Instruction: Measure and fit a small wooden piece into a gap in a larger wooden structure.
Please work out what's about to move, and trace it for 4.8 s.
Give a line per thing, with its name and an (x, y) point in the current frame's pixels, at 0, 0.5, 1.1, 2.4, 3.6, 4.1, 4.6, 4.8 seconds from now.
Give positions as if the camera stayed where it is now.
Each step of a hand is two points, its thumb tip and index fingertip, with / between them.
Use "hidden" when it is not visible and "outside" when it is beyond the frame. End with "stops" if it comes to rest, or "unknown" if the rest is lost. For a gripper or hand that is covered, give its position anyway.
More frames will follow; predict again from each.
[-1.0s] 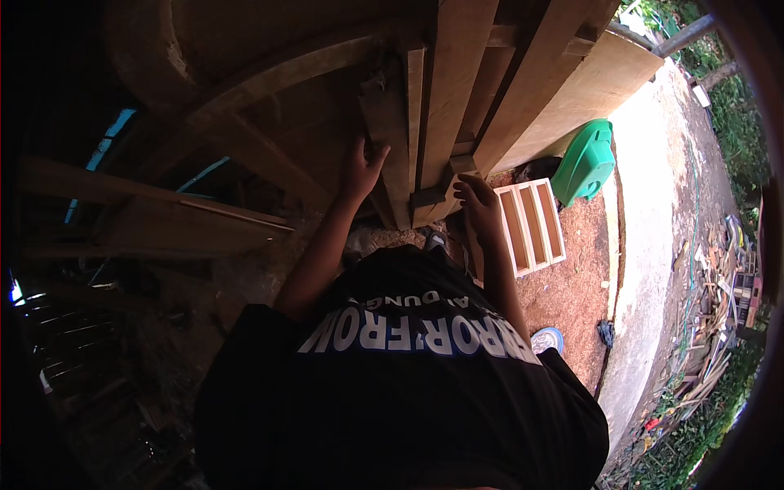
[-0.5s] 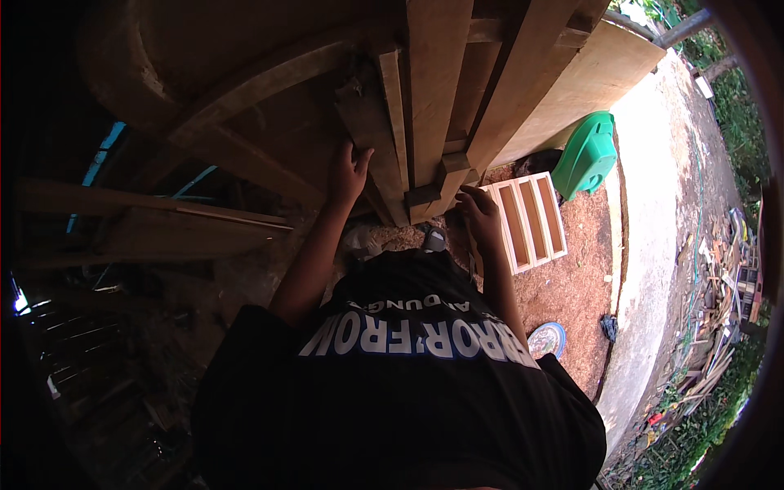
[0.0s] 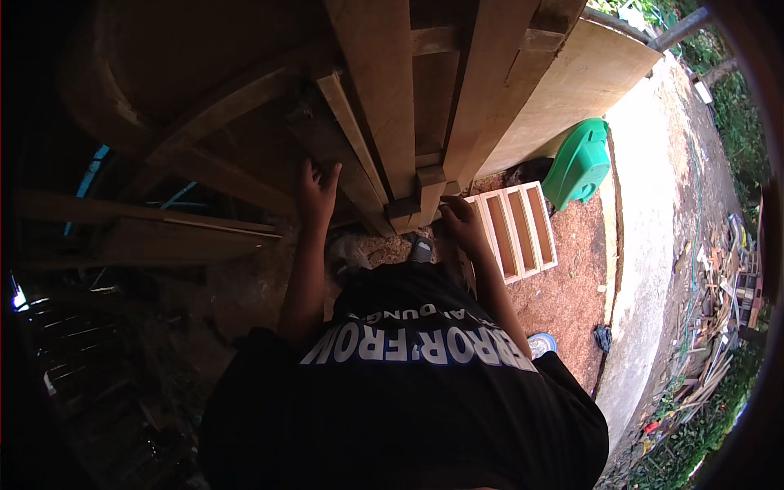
short wooden piece: (463, 255) (463, 255) hidden (464, 207) (443, 201) (448, 219) (448, 208) (445, 205)
left hand: (338, 164)/(321, 157) (334, 165)/(308, 164) (334, 170)/(318, 170) (333, 171)/(320, 173) (364, 250)/(356, 238) (369, 259)/(362, 248) stops
right hand: (444, 208)/(443, 200) (453, 215)/(455, 204) (428, 213)/(426, 183) (464, 200)/(463, 193) (452, 201)/(446, 192) (450, 235)/(452, 231) (454, 207)/(455, 203) (447, 207)/(446, 199)

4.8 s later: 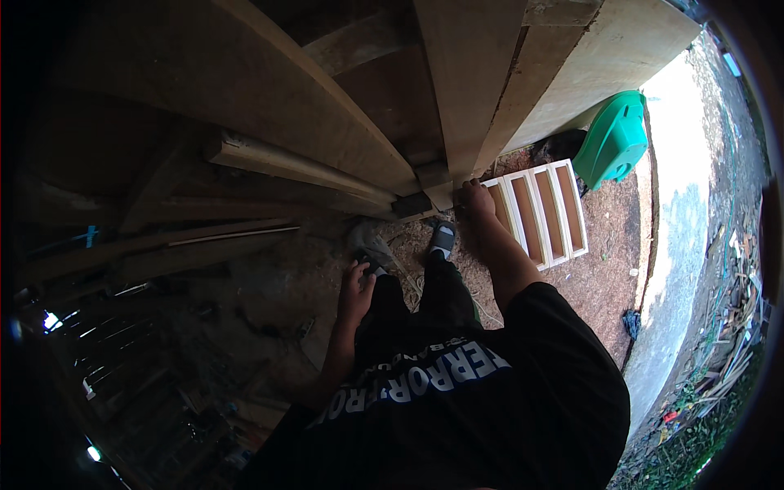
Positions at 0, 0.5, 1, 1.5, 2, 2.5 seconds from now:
short wooden piece: (462, 196) (464, 187) (452, 224) hidden hidden hidden
left hand: (373, 276)/(367, 264) (373, 275)/(368, 263) (350, 287)/(347, 285) (326, 335)/(321, 341) (327, 345)/(333, 347) (347, 361)/(355, 362)
right hand: (463, 200)/(462, 190) (459, 193)/(477, 177) (456, 249)/(461, 245) (436, 253)/(442, 249) (325, 267)/(327, 257) (263, 271)/(262, 264)

